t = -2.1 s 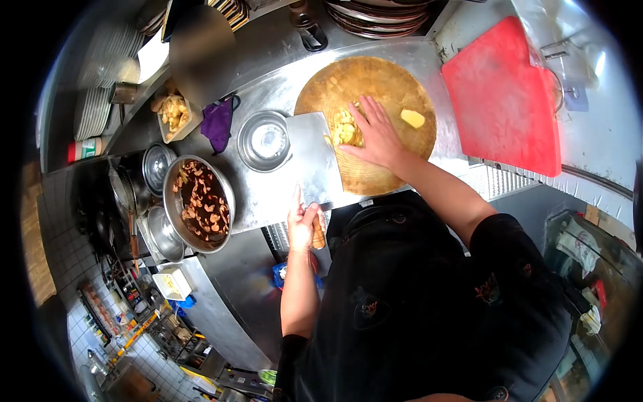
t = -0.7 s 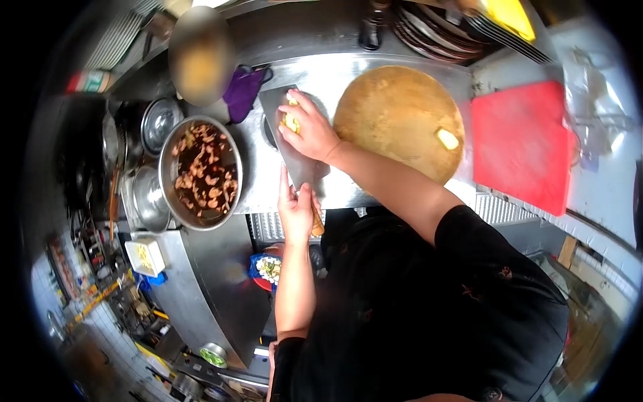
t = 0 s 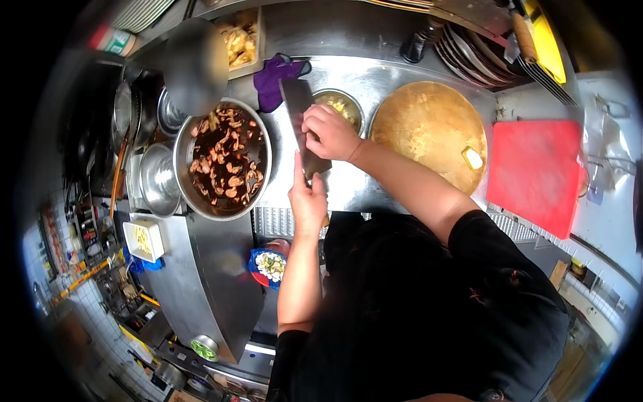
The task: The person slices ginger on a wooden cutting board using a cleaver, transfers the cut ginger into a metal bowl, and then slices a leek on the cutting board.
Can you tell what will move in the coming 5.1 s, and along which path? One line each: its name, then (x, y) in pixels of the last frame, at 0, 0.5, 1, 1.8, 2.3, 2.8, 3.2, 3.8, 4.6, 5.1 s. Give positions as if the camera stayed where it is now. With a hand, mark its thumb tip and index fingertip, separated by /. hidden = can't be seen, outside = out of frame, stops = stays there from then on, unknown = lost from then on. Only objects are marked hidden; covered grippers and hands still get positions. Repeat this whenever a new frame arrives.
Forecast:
cleaver with wooden handle: (302, 131) (335, 134) (420, 151) (431, 157) (439, 160) (435, 180) (425, 168) (424, 175) (446, 166) (446, 166)
peeled ginger chunk: (472, 158) (472, 158) (467, 159) (440, 160) (435, 163) (434, 166) (432, 162) (439, 162) (436, 167) (436, 168)
left hand: (316, 177)/(295, 151) (336, 183)/(320, 154) (399, 191)/(404, 158) (400, 206)/(417, 175) (399, 218)/(421, 187) (403, 227)/(424, 190) (400, 216)/(414, 183) (408, 212)/(416, 184) (407, 226)/(428, 191) (406, 227)/(428, 191)
right hand: (310, 135)/(307, 131) (448, 121)/(449, 110) (467, 168)/(469, 152) (440, 171)/(450, 155) (440, 175)/(436, 160) (441, 173)/(435, 158) (441, 172)/(432, 154) (432, 173)/(444, 150) (443, 176)/(438, 162) (443, 177)/(438, 162)

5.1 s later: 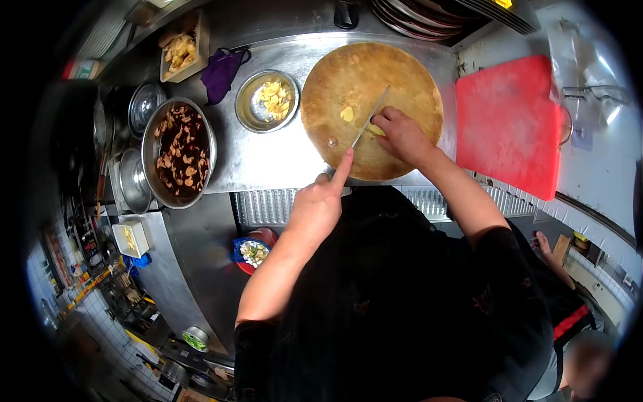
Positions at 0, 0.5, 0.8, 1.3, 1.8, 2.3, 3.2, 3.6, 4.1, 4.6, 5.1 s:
cleaver with wooden handle: (368, 121) (335, 125) (274, 97) (270, 129) (301, 117) (321, 113) (320, 113) stops
peeled ginger chunk: (376, 130) (382, 127) (387, 113) (394, 113) (390, 113) (384, 90) (384, 90) (385, 87) (399, 84) stops
thin ginger slices: (347, 115) (303, 105) (278, 101) hidden hidden hidden hidden hidden hidden hidden hidden
short white leek piece: hidden (428, 130) (428, 130) (428, 130) (423, 130) (420, 130) (355, 116) (359, 125) (352, 124) (379, 103) (379, 115)
left hand: (330, 193)/(347, 150) (313, 170)/(315, 131) (268, 160)/(262, 124) (263, 175)/(267, 147) (283, 168)/(278, 145) (304, 158)/(302, 133) (300, 163)/(301, 124) (300, 162)/(299, 122) (300, 165)/(296, 122) (302, 165)/(300, 124) (311, 160)/(308, 138)
right hand: (382, 137)/(372, 121) (386, 135)/(381, 121) (384, 116)/(383, 103) (275, 118)/(277, 113) (395, 118)/(393, 101) (425, 144)/(427, 136) (361, 130)/(361, 122) (394, 96)/(388, 79) (358, 132)/(360, 124) (367, 132)/(374, 117) (383, 128)/(387, 111)

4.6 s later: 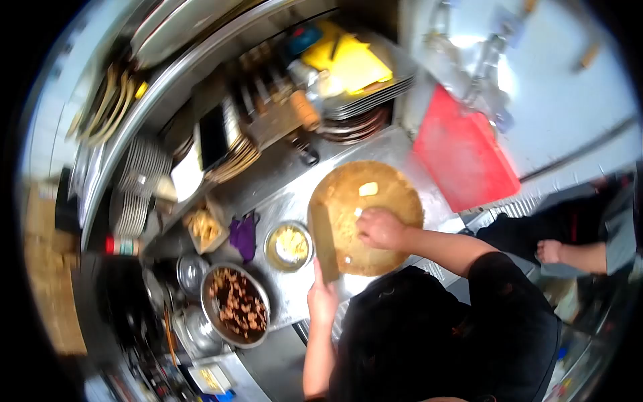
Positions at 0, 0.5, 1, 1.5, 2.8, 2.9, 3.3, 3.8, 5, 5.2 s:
cleaver with wooden handle: (323, 247) (322, 247) (320, 247) (318, 247) (339, 239) (341, 240) (342, 240) (345, 237) (350, 236) (351, 237)
short white leek piece: (360, 215) (367, 223) (362, 221) (360, 235) (350, 232) (351, 233) (352, 233) (354, 233) stops
left hand: (330, 285)/(314, 259) (332, 280)/(325, 266) (337, 260)/(339, 257) (336, 278)/(324, 257) (329, 298)/(331, 265) (331, 299)/(334, 266) (333, 299)/(335, 265) (334, 293)/(337, 260) (339, 293)/(342, 259) (337, 299)/(341, 263)
right hand: (362, 241)/(362, 227) (375, 229)/(371, 215) (369, 227)/(361, 219) (371, 237)/(366, 234) (362, 232)/(350, 232) (361, 232)/(349, 233) (362, 232)/(352, 233) (361, 235)/(356, 233) (366, 232)/(361, 232) (364, 234)/(364, 233)

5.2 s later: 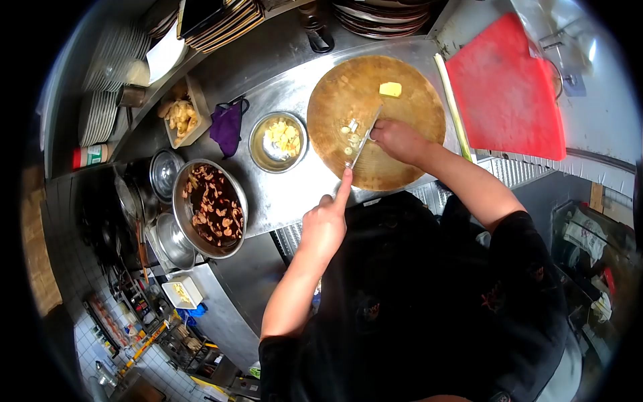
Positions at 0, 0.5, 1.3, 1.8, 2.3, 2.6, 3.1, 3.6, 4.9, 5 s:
cleaver with wooden handle: (365, 140) (368, 139) (376, 139) (380, 140) (373, 137) (366, 150) (363, 166) (324, 146) (393, 146) (393, 146)
short white leek piece: (372, 136) hidden hidden (382, 137) (390, 142) (404, 144) (404, 144) (404, 144) (401, 139) (401, 139)
left hand: (332, 214)/(346, 170) (338, 205)/(351, 168) (344, 202)/(359, 165) (347, 204)/(362, 165) (344, 201)/(357, 163) (341, 205)/(346, 171) (347, 213)/(352, 185) (322, 216)/(312, 189) (365, 205)/(379, 169) (363, 209)/(377, 172)
right hand: (376, 140)/(376, 139) (387, 141)/(382, 141) (392, 145)/(387, 145) (396, 146)/(392, 146) (395, 147)/(392, 143) (409, 129)/(407, 122) (369, 126)/(370, 125) (398, 120)/(395, 115) (405, 147)/(399, 141) (406, 148)/(400, 142)

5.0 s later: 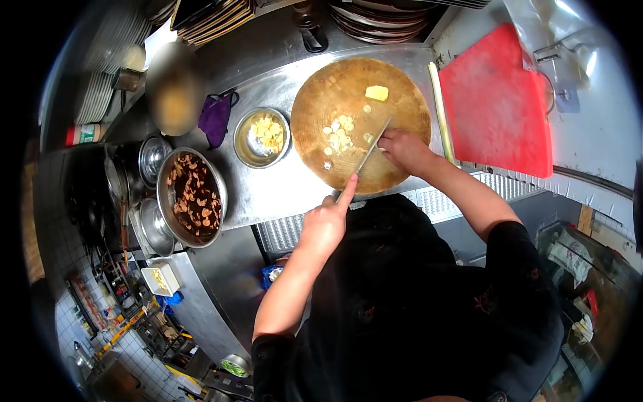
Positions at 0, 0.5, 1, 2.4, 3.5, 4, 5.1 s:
cleaver with wooden handle: (371, 150) (374, 152) (375, 148) (291, 176) (339, 153) (344, 150) (327, 142)
short white leek piece: (380, 144) (382, 145) (384, 146) hidden (395, 139) stops
left hand: (335, 211)/(352, 175) (339, 214)/(355, 176) (343, 206)/(357, 171) (292, 215)/(273, 194) (337, 189)/(322, 164) (342, 187)/(330, 161) (321, 182)/(313, 168)
right hand: (387, 153)/(381, 147) (388, 152)/(383, 147) (391, 155)/(385, 149) (367, 121)/(354, 107) (332, 140)/(344, 111) (335, 132)/(337, 109) (319, 126)/(321, 105)

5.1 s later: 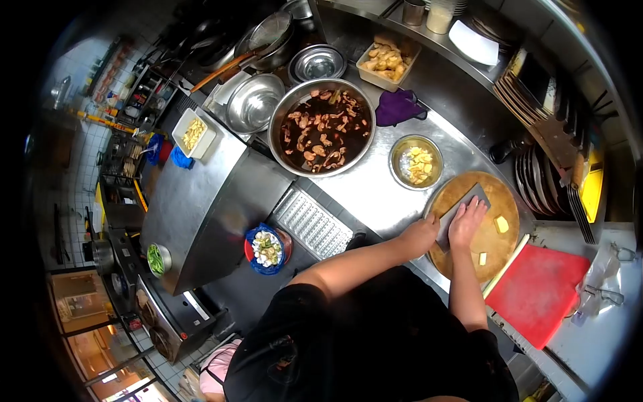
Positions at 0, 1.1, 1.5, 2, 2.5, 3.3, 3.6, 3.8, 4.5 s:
cleaver with wooden handle: (454, 218) (452, 219) (452, 219) (452, 219) (452, 219) (397, 199) (360, 198) (352, 189) (460, 200)
pile of leek slices: hidden hidden hidden hidden hidden (415, 169) (396, 185) (379, 197) (379, 197)
small steel bowl: (318, 65) (319, 60) (335, 59) (380, 204) (381, 194) stops
left hand: (431, 236)/(435, 223) (301, 54)/(287, 55) (310, 66)/(304, 70) (353, 212)/(348, 214) (390, 230)/(385, 218) (377, 245)/(372, 238) (347, 244)/(339, 239) (342, 241)/(334, 235) (430, 229)/(436, 214)
right hand: (462, 205)/(476, 197) (462, 207)/(475, 196) (462, 206)/(475, 195) (461, 205)/(474, 196) (460, 205)/(476, 195) (400, 183)/(413, 164) (364, 185)/(372, 166) (381, 193)/(384, 183) (483, 245)/(495, 233)

